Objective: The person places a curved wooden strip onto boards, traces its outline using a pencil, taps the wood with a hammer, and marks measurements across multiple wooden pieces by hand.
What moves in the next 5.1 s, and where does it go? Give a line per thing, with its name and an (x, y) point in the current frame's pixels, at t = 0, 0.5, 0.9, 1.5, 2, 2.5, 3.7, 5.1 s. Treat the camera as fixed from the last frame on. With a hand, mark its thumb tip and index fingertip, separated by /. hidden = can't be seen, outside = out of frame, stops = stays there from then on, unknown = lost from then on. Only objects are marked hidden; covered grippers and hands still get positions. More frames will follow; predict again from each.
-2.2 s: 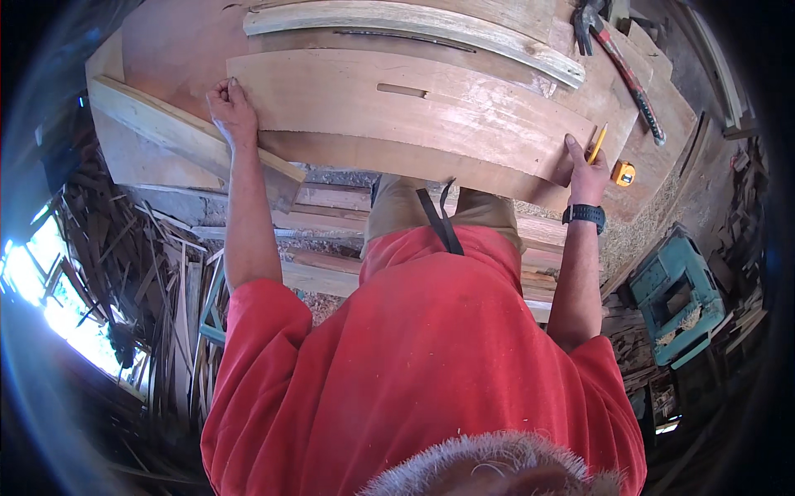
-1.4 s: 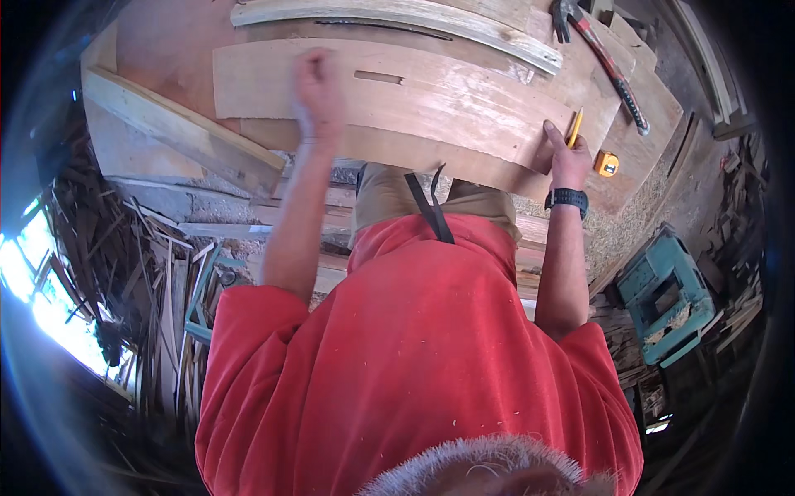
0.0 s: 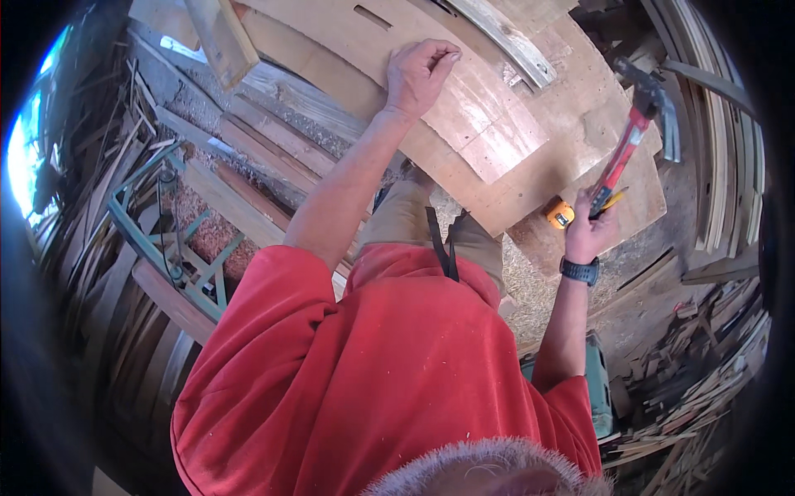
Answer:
red-handled claw hammer: (627, 143) (543, 122) (515, 119) (533, 128) (543, 128) (531, 119) (549, 110) (530, 108)
yellow pencil: (614, 200) (570, 175) (549, 166) (560, 180) (568, 182) (560, 171) (583, 171) (571, 149)
left hand: (453, 57)/(450, 52) (466, 67)/(460, 58) (461, 69)/(451, 42) (452, 71)/(444, 41) (415, 34)/(385, 13) stops
right hand: (582, 189)/(592, 188) (545, 183)/(551, 170) (534, 176)/(543, 157) (543, 186)/(547, 174) (549, 185)/(552, 171) (541, 178)/(541, 171) (563, 175)/(563, 156) (554, 154)/(557, 137)

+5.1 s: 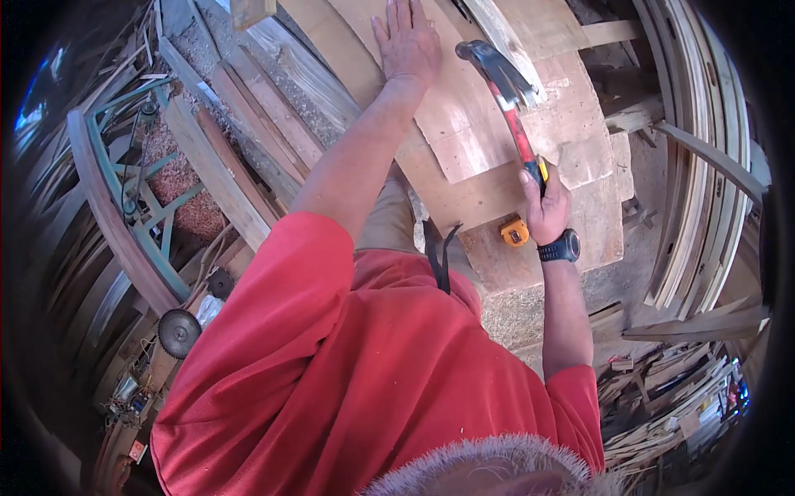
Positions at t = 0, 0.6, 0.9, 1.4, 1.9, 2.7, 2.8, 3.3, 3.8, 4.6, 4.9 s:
red-handled claw hammer: (514, 124) (582, 217) (573, 210) (578, 185) (579, 165) (509, 188) (463, 207) (408, 256) (412, 253) (264, 282) (264, 273)
yellow pencil: (543, 171) (573, 265) (564, 249) (577, 218) (579, 187) (539, 222) (495, 228) (418, 261) (422, 260) (270, 281) (267, 272)
small white round container: hidden hidden hidden hidden hidden hidden hidden (222, 311) (222, 307) (278, 294) (280, 285)
left hand: (431, 25)/outside (437, 24)/outside (427, 85)/(416, 51) (330, 264)/(331, 262) (404, 299)/(407, 298) (342, 306)/(351, 304) (321, 307)/(329, 304) (230, 310)/(225, 312) (224, 305)/(220, 308) (278, 301)/(273, 292) (264, 303)/(264, 296)
right hand: (525, 171)/(532, 158) (561, 258)/(567, 253) (560, 252)/(578, 239) (566, 223)/(575, 224) (572, 195)/(585, 196) (512, 230)/(532, 207) (479, 242)/(488, 217) (428, 281)/(431, 273) (426, 279)/(430, 268) (279, 296)/(284, 289) (272, 286)/(282, 279)

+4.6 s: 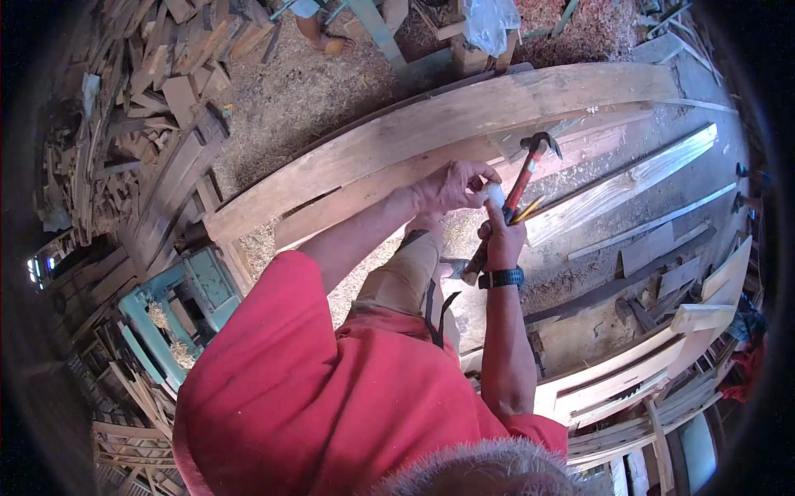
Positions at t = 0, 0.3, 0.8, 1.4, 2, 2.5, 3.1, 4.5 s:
red-handled claw hammer: (520, 184) (530, 187) (526, 247) (517, 247) (514, 251) (515, 248) (513, 237) (501, 148)
yellow pencil: (528, 210) (538, 207) (531, 267) (521, 269) (519, 272) (519, 269) (518, 261) (512, 165)
small white round container: (492, 195) (501, 198) (501, 257) (492, 264) (487, 265) (488, 263) (485, 253) (464, 156)
left hand: (484, 196)/(495, 184) (487, 167)/(493, 164) (442, 15)/(429, 5) (443, 7)/outside (434, 10)/(427, 8) (444, 19)/(439, 18) (443, 14)/(437, 15) (443, 84)/(447, 84)
right hand: (491, 200)/(497, 208) (509, 192)/(506, 201) (508, 253)/(505, 262) (495, 259)/(495, 267) (492, 261)/(493, 268) (493, 259)/(493, 265) (490, 251)/(492, 257) (477, 155)/(474, 166)

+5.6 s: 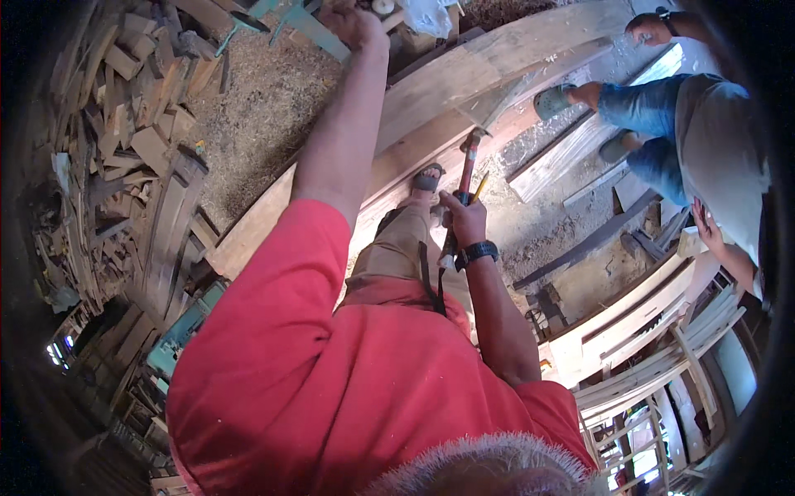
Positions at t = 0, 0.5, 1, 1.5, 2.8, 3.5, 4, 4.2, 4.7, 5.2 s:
red-handled claw hammer: (468, 167) (470, 183) (477, 192) (471, 189) (475, 208) (497, 253) (499, 250) (497, 241) (490, 153) (478, 135)
yellow pencil: (479, 187) (483, 194) (485, 202) (482, 196) (487, 214) (506, 262) (509, 260) (508, 251) (501, 172) (490, 152)
black and yellow tape measure: hidden outside outside outside outside outside outside outside (448, 114) (447, 146)
left hand: (343, 1)/(341, 1) (383, 152)/(382, 150) (395, 175)/(395, 172) outside outside outside (380, 1)/outside outside (443, 120)/(437, 105) (448, 152)/(451, 136)
right hand: (443, 192)/(447, 205) (452, 203)/(455, 211) (454, 208)/(458, 218) (447, 201)/(451, 211) (453, 212)/(455, 222) (478, 257)/(479, 267) (480, 259)/(483, 268) (479, 255)/(481, 265) (478, 163)/(463, 172) (460, 143)/(460, 158)

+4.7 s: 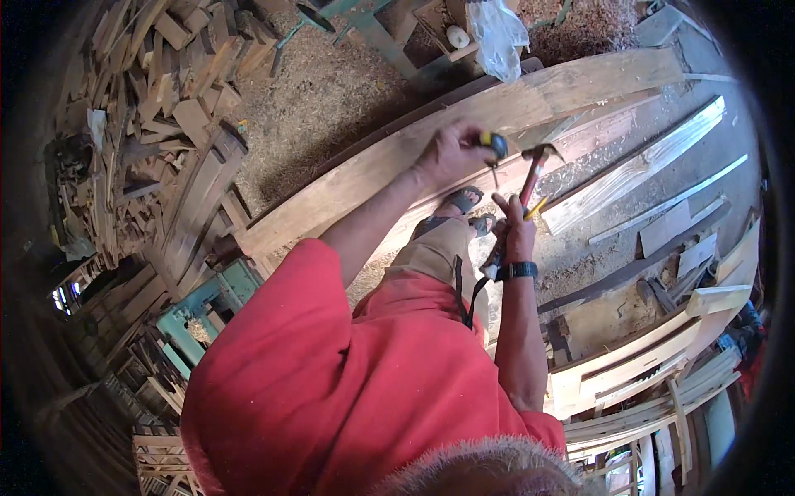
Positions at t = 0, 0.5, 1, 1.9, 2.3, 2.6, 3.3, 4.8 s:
red-handled claw hammer: (528, 188) (520, 170) (524, 199) (520, 206) (520, 206) (520, 207) (517, 205) (512, 185)
yellow pencil: (535, 208) (529, 188) (532, 217) (528, 223) (528, 223) (528, 222) (526, 221) (523, 204)
black and yellow tape measure: (493, 145) (488, 176) (495, 209) (493, 217) (491, 218) (491, 218) (489, 217) (483, 202)
left hand: (488, 153)/(485, 136) (490, 186)/(494, 170) (443, 19)/(446, 10) (441, 19)/(441, 11) (444, 20)/(443, 12) (431, 14)/(428, 1) (436, 16)/(435, 10) (427, 12)/(429, 10)
right hand: (515, 198)/(500, 202) (502, 175)/(499, 190) (508, 208)/(504, 218) (503, 215)/(503, 224) (502, 216)/(502, 227) (502, 216)/(502, 225) (500, 215)/(499, 225) (500, 202)/(498, 212)

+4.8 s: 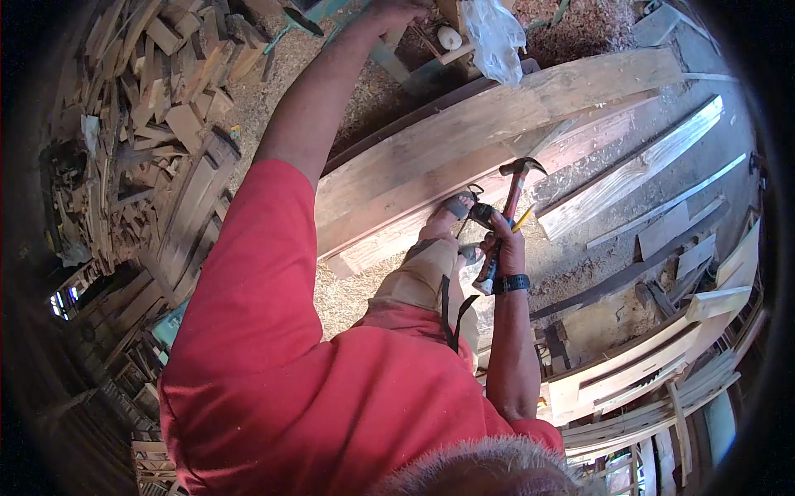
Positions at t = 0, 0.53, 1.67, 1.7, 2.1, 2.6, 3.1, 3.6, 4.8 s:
red-handled claw hammer: (513, 198) (521, 210) (502, 179) (506, 186) (530, 260) (544, 285) (583, 356) (579, 409) (638, 395)
yellow pencil: (523, 218) (529, 229) (514, 199) (518, 205) (535, 253) (548, 298) (570, 370) (560, 422) (625, 405)
black and yellow tape measure: (482, 215) (491, 222) (428, 51) (428, 41) (406, 22) (385, 7) hidden hidden hidden
left hand: (433, 18)/(435, 16) (450, 25)/(444, 22) (401, 39)/(404, 42) (398, 27)/(400, 29) (432, 31)/(425, 12) (363, 2)/(359, 6) (523, 193)/(521, 193) (658, 361)/(659, 356) (673, 355)/(676, 351)
right hand: (500, 216)/(498, 226) (506, 221)/(505, 231) (480, 185)/(473, 192) (482, 193)/(477, 200) (504, 260)/(501, 264) (521, 289)/(516, 295) (563, 368)/(564, 367) (565, 412)/(566, 410) (629, 398)/(626, 395)

